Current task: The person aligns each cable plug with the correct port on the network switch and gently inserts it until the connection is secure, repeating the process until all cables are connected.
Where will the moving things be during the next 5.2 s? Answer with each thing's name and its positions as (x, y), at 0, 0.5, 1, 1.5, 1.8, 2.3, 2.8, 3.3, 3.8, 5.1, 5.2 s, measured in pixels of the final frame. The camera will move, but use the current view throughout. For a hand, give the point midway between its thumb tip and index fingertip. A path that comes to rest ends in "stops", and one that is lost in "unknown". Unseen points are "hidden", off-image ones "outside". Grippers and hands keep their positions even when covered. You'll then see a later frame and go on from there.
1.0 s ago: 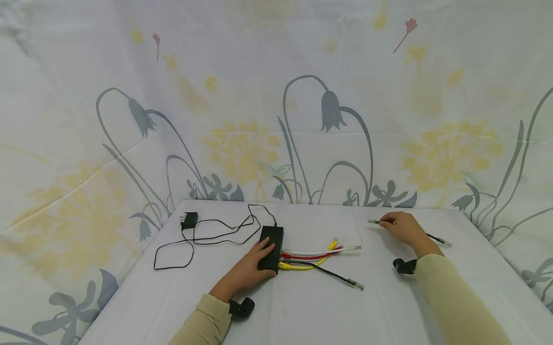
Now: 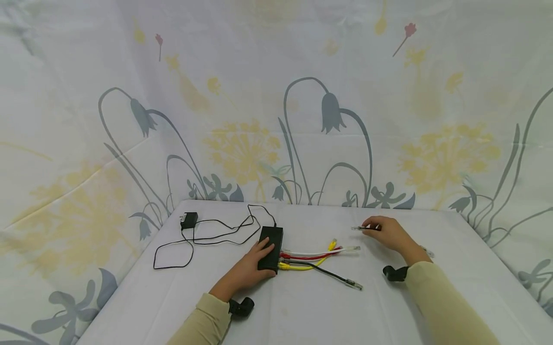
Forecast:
short black network cable: (372, 227) (364, 229) (353, 231) (347, 233) (342, 232) (334, 230) (327, 231) (317, 236) (310, 240) (303, 244) (303, 244)
right hand: (363, 229) (356, 231) (346, 232) (340, 234) (335, 234) (328, 233) (320, 234) (311, 238) (304, 242) (295, 244) (295, 244)

